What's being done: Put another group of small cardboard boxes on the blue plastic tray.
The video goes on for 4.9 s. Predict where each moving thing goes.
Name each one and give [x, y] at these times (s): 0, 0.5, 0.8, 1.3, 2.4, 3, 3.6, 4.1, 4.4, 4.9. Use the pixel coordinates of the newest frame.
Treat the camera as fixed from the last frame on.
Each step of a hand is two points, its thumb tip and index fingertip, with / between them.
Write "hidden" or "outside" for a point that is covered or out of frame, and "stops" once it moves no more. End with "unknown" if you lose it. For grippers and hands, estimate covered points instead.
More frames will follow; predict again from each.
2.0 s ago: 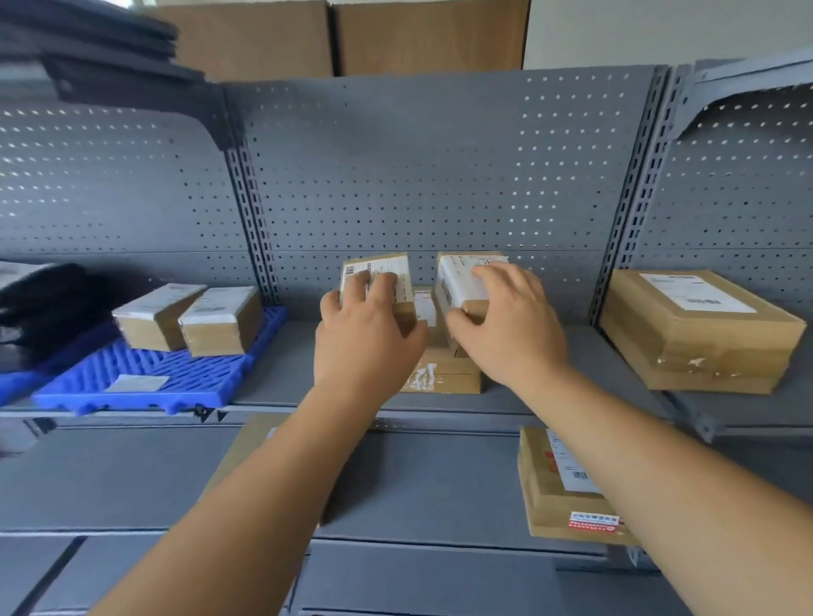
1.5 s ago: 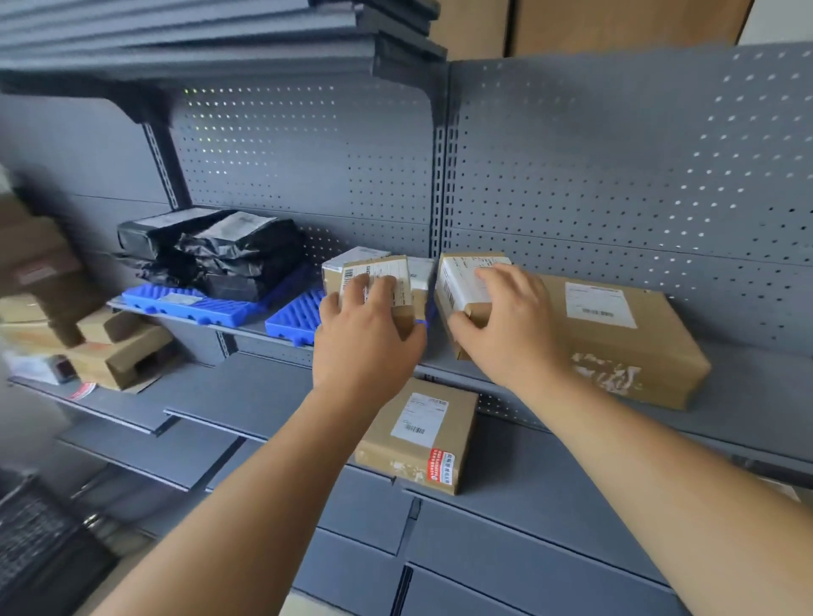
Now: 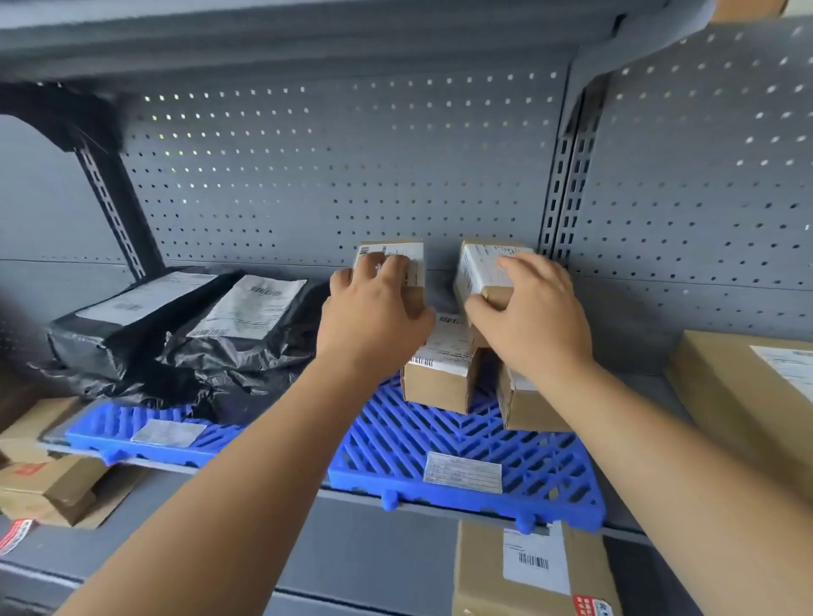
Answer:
small cardboard box with white label: [391, 274] [436, 285] [446, 295] [443, 304] [437, 313] [437, 313] [424, 310] [407, 315] [408, 314] [414, 311]
small cardboard box with white label: [493, 277] [541, 295] [542, 303] [535, 313] [551, 327] [553, 327] [520, 322] [496, 325] stops
small cardboard box with white label: [442, 366] [442, 366] [442, 366] [442, 366] [442, 366] [442, 366] [435, 381] [413, 385] stops
small cardboard box with white label: [531, 403] [531, 403] [531, 403] [531, 403] [531, 403] [542, 401] [512, 396] [491, 402] stops
left hand: [429, 307]/[405, 264] [461, 316]/[447, 269] [472, 320]/[455, 273] [467, 321]/[450, 269] [392, 278]/[382, 259] [370, 317]/[408, 324] [367, 316]/[412, 327] [363, 312]/[405, 329] [394, 321]/[403, 309] [404, 331]/[405, 308]
right hand: [478, 293]/[503, 259] [520, 305]/[550, 270] [520, 317]/[547, 289] [498, 312]/[531, 275] [622, 286]/[630, 268] [623, 319]/[570, 332] [582, 323]/[531, 330] [545, 313]/[514, 322] [511, 320]/[519, 298] [512, 321]/[508, 304]

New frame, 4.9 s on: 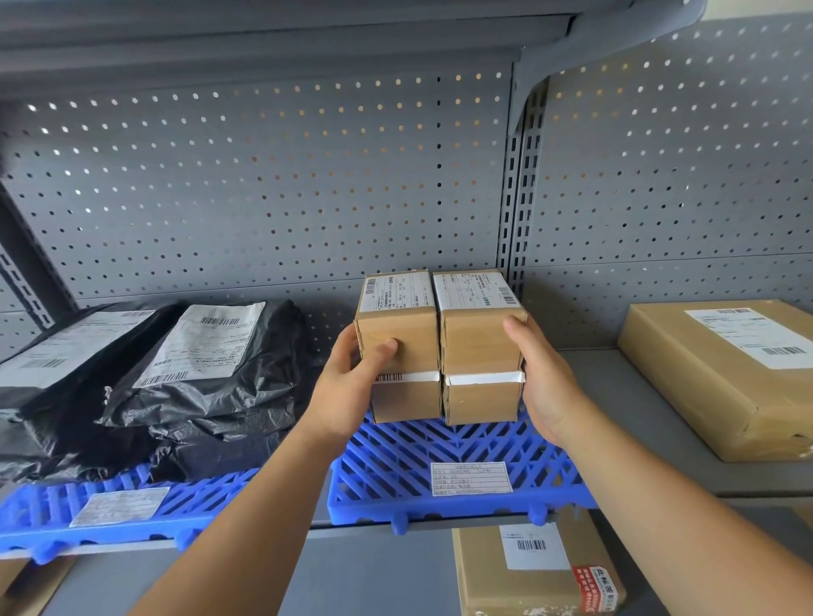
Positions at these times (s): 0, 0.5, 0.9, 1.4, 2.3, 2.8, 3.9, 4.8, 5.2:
boxy black plastic parcel with label: [70, 363] [70, 363] [70, 363] [70, 363] [70, 363] [70, 363] [54, 376] [87, 371] [62, 373]
crinkled black plastic parcel with label: [206, 359] [206, 359] [206, 359] [206, 359] [206, 359] [206, 359] [208, 361] [188, 356] [179, 356]
black plastic mailer parcel: [70, 456] [70, 456] [70, 456] [70, 456] [70, 456] [70, 456] [74, 452] [80, 456] [50, 461]
black plastic mailer parcel: [218, 450] [218, 450] [218, 450] [218, 450] [218, 450] [218, 450] [204, 446] [146, 447] [125, 456]
left hand: [391, 343]/[385, 319] [391, 346]/[379, 323] [386, 353]/[351, 320] [386, 398]/[338, 355] [161, 553]/[140, 499] outside outside outside/[81, 384] outside/[26, 341]
right hand: [500, 318]/[487, 301] [500, 316]/[490, 300] [513, 316]/[515, 291] [558, 357]/[568, 326] [345, 454]/[356, 408] [202, 378]/[250, 352] [245, 331]/[262, 331] [177, 365]/[237, 360] [206, 346]/[229, 311]

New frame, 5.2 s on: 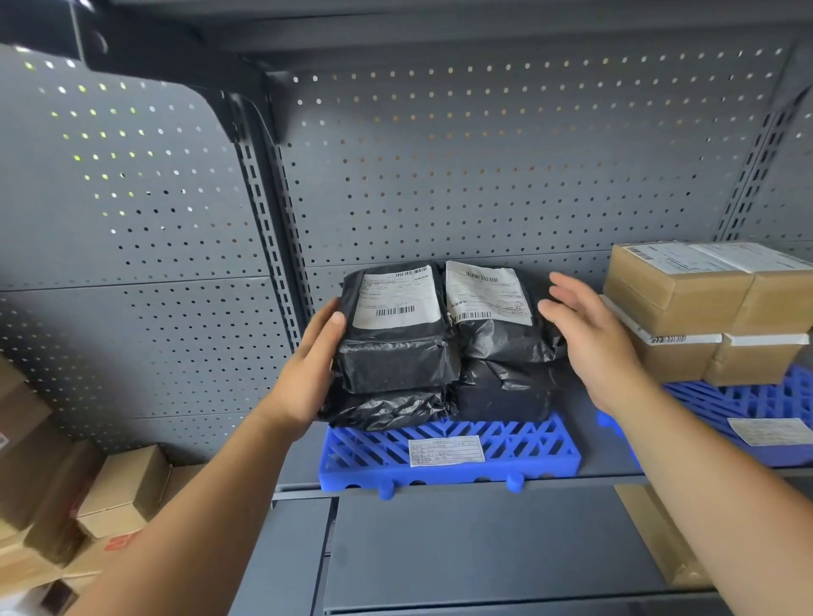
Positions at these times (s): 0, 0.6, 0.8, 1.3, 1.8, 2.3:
left hand: [347, 311]/[347, 297] [377, 392]/[367, 305] [380, 385]/[364, 299] [391, 356]/[356, 295] [354, 320]/[357, 319] [346, 320]/[339, 297]
right hand: [538, 301]/[544, 271] [508, 370]/[489, 308] [514, 371]/[491, 314] [503, 341]/[500, 295] [540, 292]/[507, 304] [554, 288]/[535, 284]

